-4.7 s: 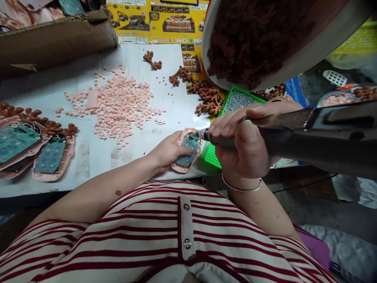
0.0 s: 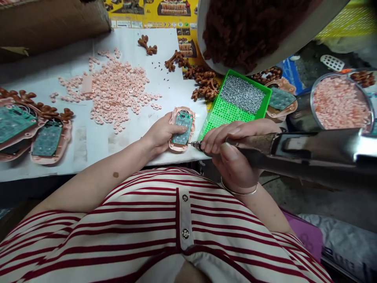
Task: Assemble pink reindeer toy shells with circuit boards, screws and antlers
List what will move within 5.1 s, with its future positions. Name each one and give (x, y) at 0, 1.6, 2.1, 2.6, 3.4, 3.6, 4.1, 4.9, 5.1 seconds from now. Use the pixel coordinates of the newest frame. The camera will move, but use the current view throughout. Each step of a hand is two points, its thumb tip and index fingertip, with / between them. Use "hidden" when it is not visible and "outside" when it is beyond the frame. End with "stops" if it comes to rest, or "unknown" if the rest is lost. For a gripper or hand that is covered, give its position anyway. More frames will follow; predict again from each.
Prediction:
electric screwdriver: hidden (279, 149) (330, 180) (315, 187) hidden hidden hidden hidden hidden
pink shell with fitted circuit board: (181, 129) (182, 129) (169, 136) (127, 144) (123, 143) (123, 142) (123, 146) (128, 147) (129, 149)
brown toy antler: hidden hidden hidden hidden (178, 104) (161, 137) (162, 138) (158, 140) (159, 116)
brown toy antler: hidden hidden hidden hidden hidden hidden (169, 130) (163, 134) (162, 135)
left hand: (191, 132)/(190, 116) (191, 131)/(190, 115) (177, 140)/(179, 123) (134, 145)/(136, 129) (128, 143)/(135, 125) (129, 142)/(133, 124) (130, 147)/(131, 128) (134, 149)/(141, 128) (135, 149)/(142, 129)

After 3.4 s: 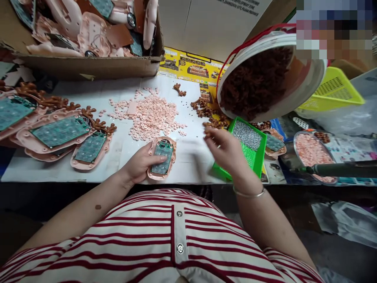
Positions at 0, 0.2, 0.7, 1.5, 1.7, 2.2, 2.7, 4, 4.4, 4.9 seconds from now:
pink shell with fitted circuit board: (161, 158) (162, 157) (160, 160) (170, 163) (169, 164) (171, 173) (170, 173) (166, 176) (169, 179) (169, 177)
brown toy antler: (207, 134) (184, 158) (184, 159) (189, 160) (193, 141) (184, 145) (185, 148) (182, 151) (181, 157) (179, 159)
brown toy antler: hidden hidden (191, 153) (191, 155) (191, 156) (191, 158) (192, 157) (188, 162) (185, 156) (185, 158)
left hand: (171, 159)/(171, 145) (171, 158)/(169, 143) (170, 162)/(166, 146) (179, 164)/(179, 148) (178, 165)/(178, 148) (183, 176)/(182, 160) (180, 174)/(180, 160) (175, 179)/(180, 167) (178, 182)/(181, 170) (178, 183)/(181, 170)
right hand: (201, 136)/(199, 132) (183, 164)/(186, 154) (196, 155)/(186, 149) (190, 159)/(190, 154) (198, 152)/(200, 147) (190, 155)/(190, 150) (189, 160)/(190, 154) (186, 163)/(189, 159) (184, 156)/(183, 152) (183, 158)/(184, 156)

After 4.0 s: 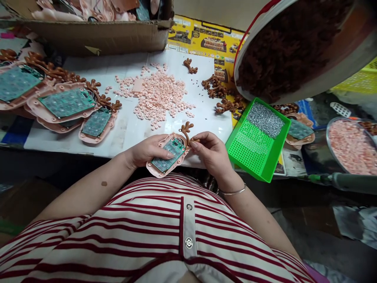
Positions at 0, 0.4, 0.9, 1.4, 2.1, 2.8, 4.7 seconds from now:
pink shell with fitted circuit board: (168, 155) (172, 158) (172, 157) (173, 157) (173, 156) (153, 138) (62, 102)
brown toy antler: (187, 130) (185, 137) (184, 139) (183, 140) (183, 134) (160, 109) (87, 86)
brown toy antler: (193, 142) (190, 136) (189, 137) (191, 136) (191, 139) (173, 118) hidden
left hand: (177, 158)/(184, 148) (180, 161)/(185, 151) (180, 162)/(185, 151) (182, 162)/(185, 150) (181, 158)/(183, 148) (162, 139)/(163, 128) outside
right hand: (190, 143)/(194, 140) (188, 134)/(188, 132) (187, 137)/(189, 136) (186, 137)/(190, 137) (189, 131)/(186, 134) (198, 133)/(193, 130) (190, 136)/(186, 141)

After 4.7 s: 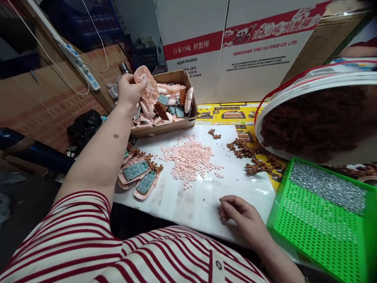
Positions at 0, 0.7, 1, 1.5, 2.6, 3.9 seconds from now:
pink plastic shell: (146, 85) (193, 155) (178, 154) (183, 164) (195, 180) (227, 207)
green and brown circuit board: (161, 111) (214, 193) (209, 190) (203, 193) (234, 193) (240, 220)
small round black speaker: hidden hidden hidden (187, 199) hidden (242, 196)
left hand: (150, 82)/(139, 82) (190, 148)/(186, 132) (171, 147)/(172, 134) (169, 161)/(180, 139) (208, 216)/(184, 160) (226, 273)/(224, 221)
right hand: (222, 201)/(219, 204) (205, 211)/(196, 186) (203, 209)/(197, 192) (195, 209)/(190, 191) (213, 189)/(215, 177) (228, 205)/(234, 193)

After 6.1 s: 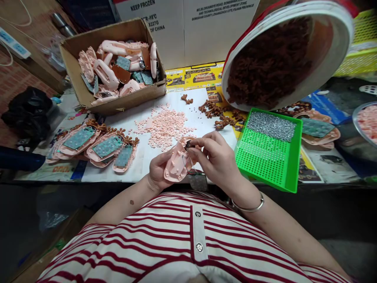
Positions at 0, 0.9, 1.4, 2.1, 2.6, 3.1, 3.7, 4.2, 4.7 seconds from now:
pink plastic shell: (179, 161) (183, 170) (170, 154) (175, 169) (179, 171) (181, 170) stops
green and brown circuit board: (199, 182) (198, 183) (189, 171) (187, 143) (184, 142) (190, 143) (201, 145) (202, 149) (207, 152)
small round black speaker: (188, 145) (188, 155) (170, 141) (178, 156) hidden hidden (187, 158) stops
left hand: (174, 150)/(188, 146) (195, 165)/(193, 155) (178, 143)/(174, 138) (173, 150)/(188, 154) (196, 159)/(188, 158) (195, 161)/(190, 152) (195, 161)/(191, 155) (192, 160)/(188, 154) (192, 159)/(189, 155)
right hand: (192, 147)/(188, 144) (190, 156)/(185, 156) (191, 174)/(188, 147) (186, 140)/(194, 150) (179, 143)/(188, 150) (185, 144)/(192, 149) (200, 147)/(207, 144) (202, 159)/(203, 144) (205, 150)/(207, 147)

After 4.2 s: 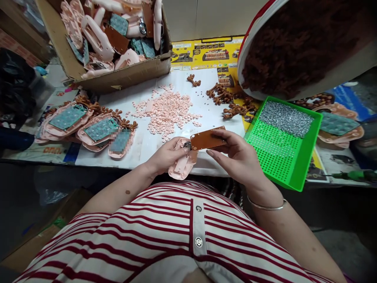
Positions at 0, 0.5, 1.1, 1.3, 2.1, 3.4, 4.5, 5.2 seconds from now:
pink plastic shell: (182, 160) (183, 158) (179, 156) (182, 152) (182, 154) (184, 154) (183, 152) (184, 150)
green and brown circuit board: (208, 139) (214, 143) (207, 144) (211, 149) (207, 144) (188, 154) stops
small round black speaker: (187, 146) (188, 145) (185, 144) (185, 142) (188, 143) hidden (182, 136) (183, 135)
left hand: (195, 150)/(191, 144) (195, 149)/(191, 144) (190, 149)/(188, 143) (188, 146)/(189, 140) (189, 145)/(191, 140) (188, 145)/(191, 139) (186, 144)/(188, 135) (184, 142)/(187, 133)
right hand: (207, 150)/(209, 134) (212, 140)/(213, 137) (209, 137)/(211, 135) (210, 143)/(208, 140) (217, 145)/(210, 138) (196, 161)/(188, 152) (192, 163)/(181, 153) (191, 161)/(186, 152)

